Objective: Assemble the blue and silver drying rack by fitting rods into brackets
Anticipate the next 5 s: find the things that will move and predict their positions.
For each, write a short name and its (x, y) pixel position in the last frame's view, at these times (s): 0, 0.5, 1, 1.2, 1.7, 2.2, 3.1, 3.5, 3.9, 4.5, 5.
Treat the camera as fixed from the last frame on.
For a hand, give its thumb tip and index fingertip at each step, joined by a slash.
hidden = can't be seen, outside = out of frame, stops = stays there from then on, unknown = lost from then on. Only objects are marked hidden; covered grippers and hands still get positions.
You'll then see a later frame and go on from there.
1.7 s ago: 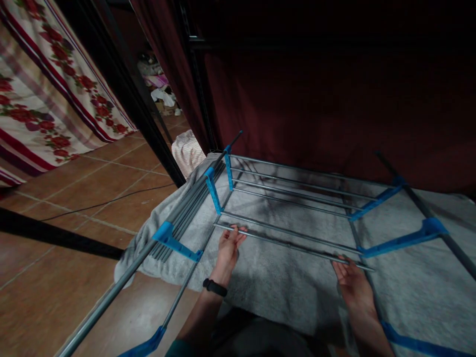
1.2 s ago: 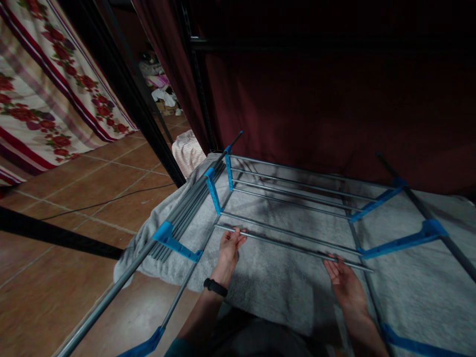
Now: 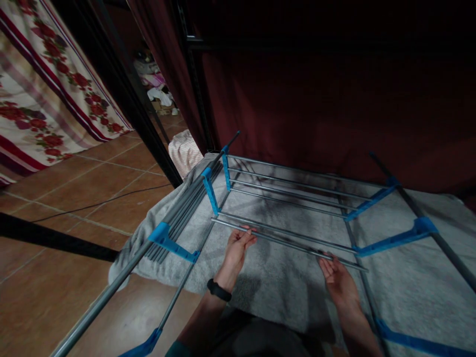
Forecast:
silver metal rod: (283, 242) (276, 237) (269, 230) (264, 226) (253, 218) (242, 209) (238, 197) (242, 187) (251, 179) (310, 188) (280, 225)
left hand: (252, 232)/(248, 230) (249, 224)/(244, 221) (253, 218)/(245, 212) (256, 220)/(249, 212) (261, 220)/(255, 211) (263, 222)/(258, 212) (269, 229)/(264, 221) (276, 237)/(272, 228) (272, 236)/(271, 228) (264, 238)/(269, 236) (246, 238)/(253, 234)
right hand: (332, 261)/(334, 261) (343, 266)/(347, 267) (344, 267)/(346, 265) (338, 268)/(338, 261) (323, 262)/(321, 259) (312, 262)/(309, 261) (286, 267)/(286, 270) (276, 267)/(275, 268) (283, 265)/(280, 260) (298, 255)/(293, 253) (315, 246)/(313, 241)

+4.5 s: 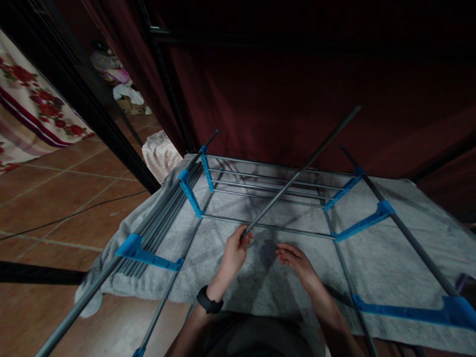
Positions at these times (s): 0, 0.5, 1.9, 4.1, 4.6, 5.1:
silver metal rod: (289, 183) (264, 221) (261, 241) (268, 242) stops
left hand: (249, 237)/(253, 234) (231, 239)/(238, 234) (230, 243)/(232, 239) (206, 229)/(197, 227) (209, 229)/(203, 233) (214, 230)/(210, 232)
right hand: (282, 249)/(279, 247) (298, 238)/(295, 234) (323, 246)/(323, 247) (330, 254)/(329, 250) unknown

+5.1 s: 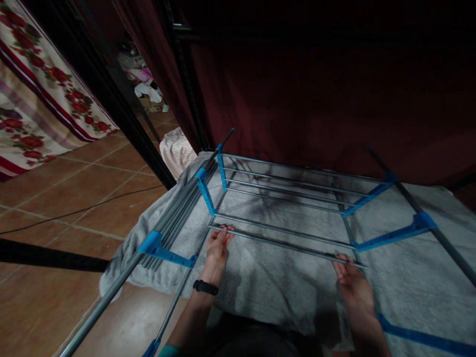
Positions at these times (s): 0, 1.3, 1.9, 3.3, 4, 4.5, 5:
silver metal rod: (281, 245) (274, 239) (273, 239) (272, 241) (282, 244) stops
left hand: (227, 229)/(223, 231) (231, 230)/(227, 231) (231, 230)/(226, 231) (230, 230)/(228, 232) (236, 229)/(230, 237) (241, 231)/(234, 238) (245, 233)/(236, 240)
right hand: (348, 265)/(350, 264) (348, 253)/(349, 262) (348, 256)/(351, 258) (348, 258)/(349, 258) (343, 258)/(344, 261) (341, 258)/(343, 259) (337, 263)/(341, 262)

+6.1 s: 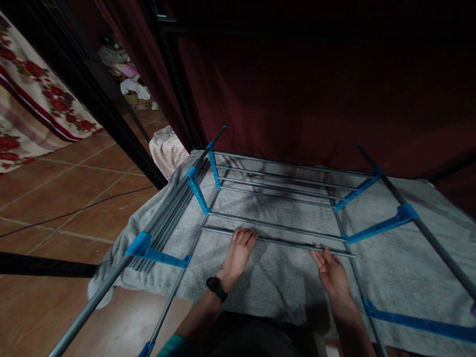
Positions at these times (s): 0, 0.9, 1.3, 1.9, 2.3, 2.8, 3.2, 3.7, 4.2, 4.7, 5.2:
silver metal rod: (277, 241) (269, 235) (268, 236) (268, 236) (270, 237) (271, 236) (271, 236) (270, 237) (270, 237) (274, 238) (279, 240)
left hand: (250, 245)/(260, 237) (242, 240)/(253, 233) (244, 239)/(253, 232) (246, 240)/(252, 235) (245, 239)/(251, 235) (246, 238)/(251, 235) (246, 239)/(251, 233) (245, 239)/(251, 234) stops
right hand: (326, 251)/(328, 256) (338, 245)/(339, 249) (340, 244)/(339, 249) (340, 243)/(339, 248) (342, 243)/(341, 246) (341, 244)/(340, 248) (342, 245)/(340, 249) (341, 246)/(340, 247) (341, 247)/(342, 251) (342, 250)/(343, 253) (340, 252)/(340, 252)

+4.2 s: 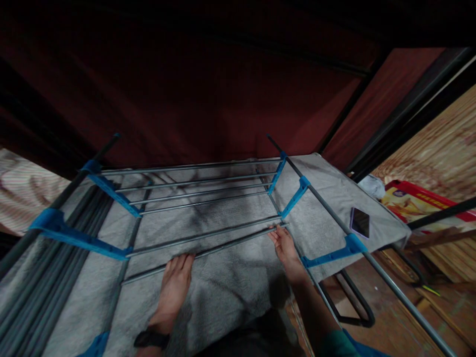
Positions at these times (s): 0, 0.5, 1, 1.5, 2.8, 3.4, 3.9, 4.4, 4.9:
silver metal rod: (217, 249) (222, 247) (227, 247) (227, 246) (223, 248) (212, 249) stops
left hand: (186, 266)/(195, 257) (185, 270)/(194, 256) (184, 267)/(192, 256) (186, 265)/(192, 255) (151, 272)/(151, 265) unknown

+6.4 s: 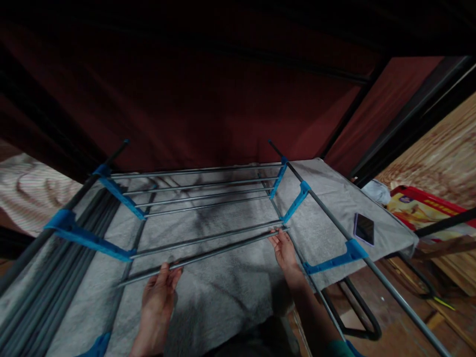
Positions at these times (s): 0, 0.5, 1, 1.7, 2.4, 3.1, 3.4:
silver metal rod: (214, 253) (226, 249) (223, 251) (222, 251) (222, 252) (224, 252) (226, 250)
left hand: (168, 268)/(165, 273) (139, 271)/(141, 269) (140, 270)/(140, 280) (166, 262)/(166, 272) (205, 267)/(213, 255) (193, 266)/(204, 257) (191, 267)/(202, 258)

